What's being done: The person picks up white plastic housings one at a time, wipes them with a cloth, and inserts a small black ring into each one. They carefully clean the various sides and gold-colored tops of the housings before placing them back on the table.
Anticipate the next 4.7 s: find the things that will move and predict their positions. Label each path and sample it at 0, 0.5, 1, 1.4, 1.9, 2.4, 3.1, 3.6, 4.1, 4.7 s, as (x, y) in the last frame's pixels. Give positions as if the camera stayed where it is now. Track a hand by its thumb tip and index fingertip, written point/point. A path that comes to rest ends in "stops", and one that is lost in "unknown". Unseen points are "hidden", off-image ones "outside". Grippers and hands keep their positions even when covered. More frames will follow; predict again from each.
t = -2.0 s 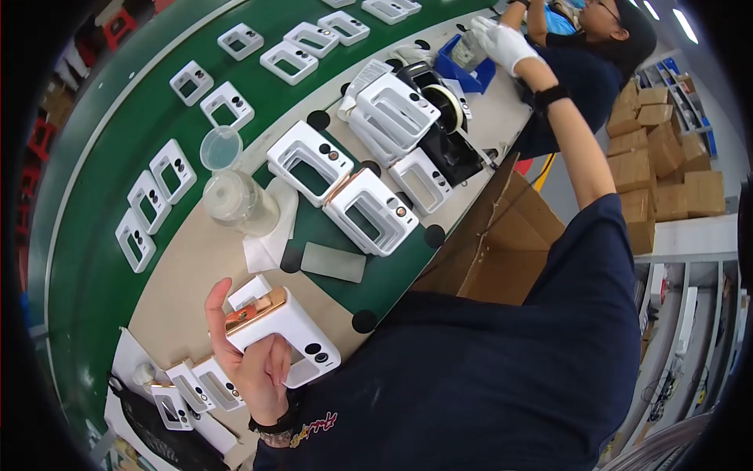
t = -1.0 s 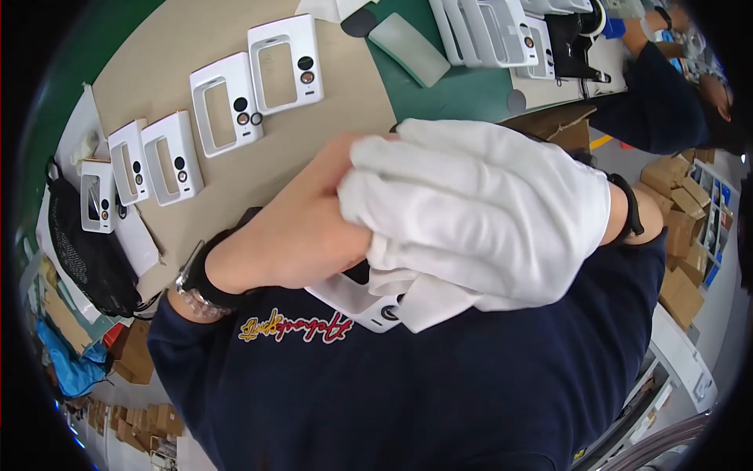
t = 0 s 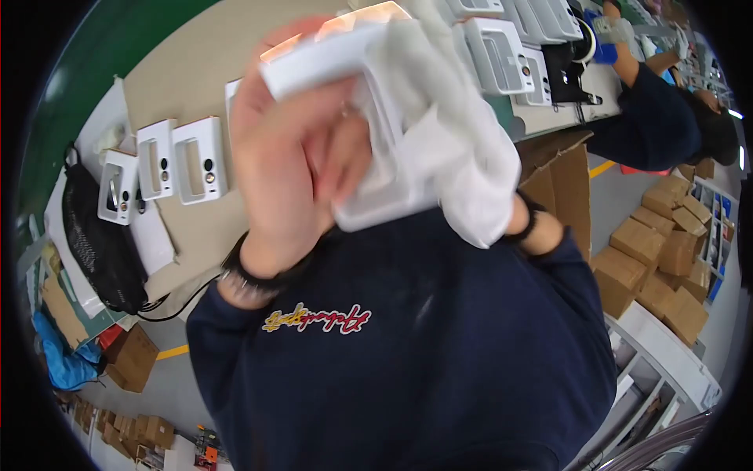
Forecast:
white plastic housing with gold top: (353, 124) outside outside (356, 20) outside (288, 29) outside outside outside hidden
white plastic housing with gold top: outside outside outside outside outside outside outside outside outside (330, 85)
white wiping cloth: (424, 106) (367, 39) (371, 99) (403, 22) (395, 29) (309, 173) (391, 39) (546, 164) (510, 162) outside
left hand: (338, 101)/(359, 56) (296, 19)/(231, 10) (224, 16)/outside (258, 48)/(338, 1) (218, 39)/outside (154, 41)/outside outside outside outside (313, 72)/outside
right hand: (392, 199)/(376, 93) outside (366, 132)/(326, 73) outside (439, 11)/(383, 21) (311, 147)/(277, 122) (369, 23)/outside (509, 170)/(538, 112) (496, 157)/(499, 117) outside

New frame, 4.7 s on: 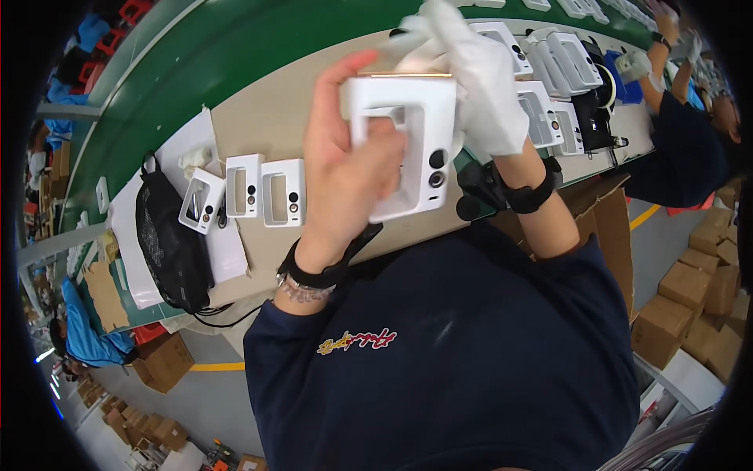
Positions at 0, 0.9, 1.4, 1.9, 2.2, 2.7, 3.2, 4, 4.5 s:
white plastic housing with gold top: (402, 144) (372, 108) (405, 147) (336, 127) (380, 101) (353, 93) (383, 83) outside outside
white wiping cloth: (429, 47) (416, 124) (414, 56) (421, 195) (429, 170) (368, 157) (452, 155) (504, 157) (520, 191)
left hand: (392, 135)/(371, 65) (325, 109)/(380, 81) (382, 169)/(425, 123) (317, 152)/(333, 70) (295, 110)/(343, 67) (301, 121)/(348, 78) (379, 78)/(376, 55) outside outside
right hand: (411, 48)/(392, 19) (481, 105)/(424, 84) (414, 85)/(405, 53) (404, 149)/(417, 109) (408, 173)/(405, 134) (356, 139)/(351, 90) (461, 92)/(431, 95) (502, 112)/(475, 109) (513, 183)/(494, 175)

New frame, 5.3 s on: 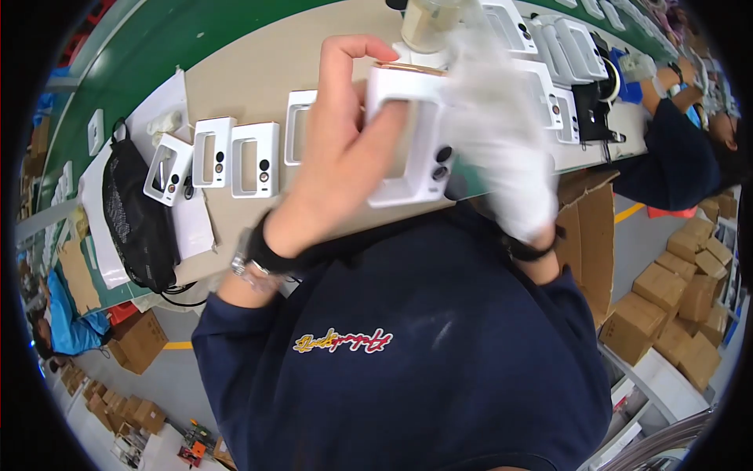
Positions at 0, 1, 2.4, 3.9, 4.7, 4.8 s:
white plastic housing with gold top: (412, 135) (382, 251) (321, 155) (338, 118) (330, 116) (331, 115)
white wiping cloth: (476, 106) hidden (451, 177) (410, 156) (439, 150) (423, 164)
left hand: (392, 105)/(387, 60) (383, 242)/(407, 205) (299, 141)/(300, 63) (274, 90)/(292, 57) (247, 93)/(297, 59) (240, 95)/(291, 60)
right hand: (501, 98)/(486, 60) (464, 276)/(438, 246) (466, 168)/(459, 115) (378, 144)/(385, 113) (475, 109)/(419, 70) (416, 136)/(388, 111)

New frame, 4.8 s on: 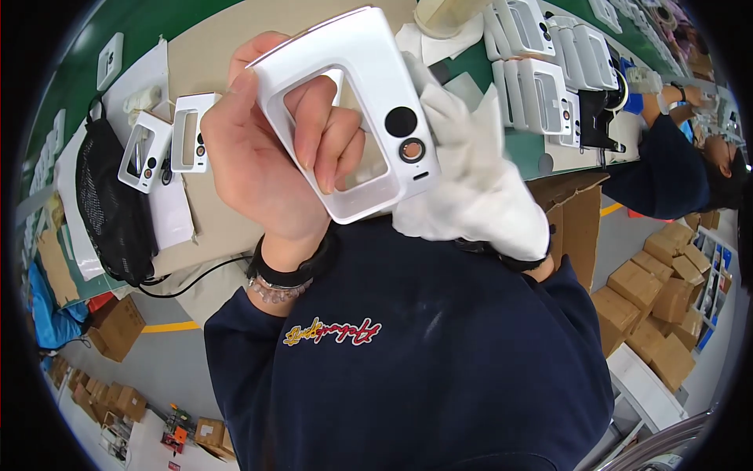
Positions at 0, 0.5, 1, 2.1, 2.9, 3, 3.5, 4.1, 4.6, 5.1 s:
white plastic housing with gold top: (351, 115) (359, 124) (370, 125) (391, 252) (382, 225) (384, 227) (391, 234) (389, 224) (351, 198) (348, 176)
white wiping cloth: (447, 177) (435, 213) (418, 208) (477, 263) (489, 225) (483, 229) (493, 231) (499, 229) (502, 204) (504, 173)
green and white polishing block: (466, 93) (466, 93) (466, 93) (412, 307) (455, 277) (465, 257) (421, 292) (420, 289) (446, 280) (464, 240)
left hand: (229, 80)/(297, 37) (255, 93)/(311, 51) (264, 90)/(343, 34) (394, 195)/(388, 216) (362, 163)/(380, 193) unknown
right hand: (451, 151)/(404, 107) (406, 174)/(402, 145) (413, 199)/(404, 133) (454, 331)/(416, 288) (483, 286)/(463, 224) (476, 283)/(463, 216) (447, 295)/(428, 264) (457, 320)/(435, 268) (482, 319)/(456, 273) (485, 256)/(480, 211)

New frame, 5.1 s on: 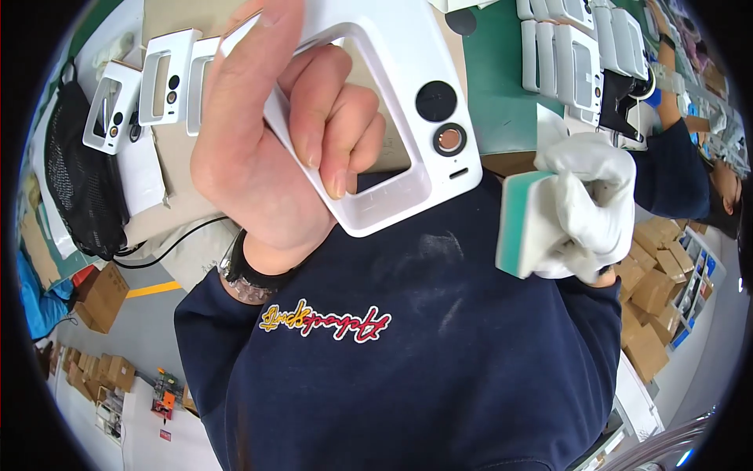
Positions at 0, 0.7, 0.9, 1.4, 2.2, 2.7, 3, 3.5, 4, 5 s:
white plastic housing with gold top: (371, 112) (610, 87) (635, 106) (394, 91) (435, 109) (371, 122) (366, 75) (346, 57) (359, 22) (261, 18)
white wiping cloth: (559, 141) (569, 143) (580, 145) (525, 227) (570, 193) (545, 197) (492, 95) (495, 100) (607, 70) outside
green and white polishing block: (529, 224) (668, 105) (696, 133) (655, 155) (517, 256) (525, 216) (489, 34) (477, 30) stops
left hand: (266, 11)/outside (441, 352)/(468, 262) (417, 376)/(452, 302) outside/(459, 13) outside/(513, 8) outside outside outside outside unknown
right hand: (519, 236)/(530, 183) (651, 142)/(628, 100) (651, 169)/(631, 117) (502, 169)/(543, 64) (469, 281)/(520, 210) (497, 205)/(520, 153) (482, 70)/(489, 25) (523, 75)/(532, 52) (626, 79)/(635, 56) outside

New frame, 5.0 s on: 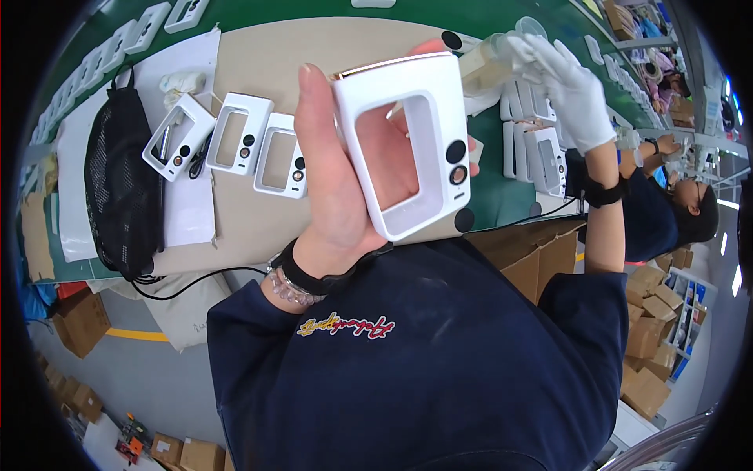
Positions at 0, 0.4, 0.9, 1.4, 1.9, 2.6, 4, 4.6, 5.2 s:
white plastic housing with gold top: (404, 144) (431, 206) (458, 180) (401, 112) (410, 131) (457, 128) (474, 180) (476, 156) (489, 158)
white wiping cloth: (527, 59) (414, 173) (561, 195) (445, 179) (480, 187) (461, 159) (471, 148) (496, 170) (549, 218)
left hand: (299, 73)/(449, 54) (353, 107)/(454, 107) (383, 87)/(481, 105) (278, 113)/(358, 19) (273, 153)/(369, 38) (512, 175)/(460, 55) (456, 116)/(487, 124) (463, 107)/(474, 93) (444, 88)/(495, 83)
right hand: (551, 75)/(536, 45) (458, 179)/(436, 120) (542, 197)/(556, 128) (480, 167)/(472, 101) (511, 125)/(494, 96) (429, 158)/(435, 137) (482, 103)/(474, 60) (451, 270)/(452, 238) (546, 252)/(540, 219)

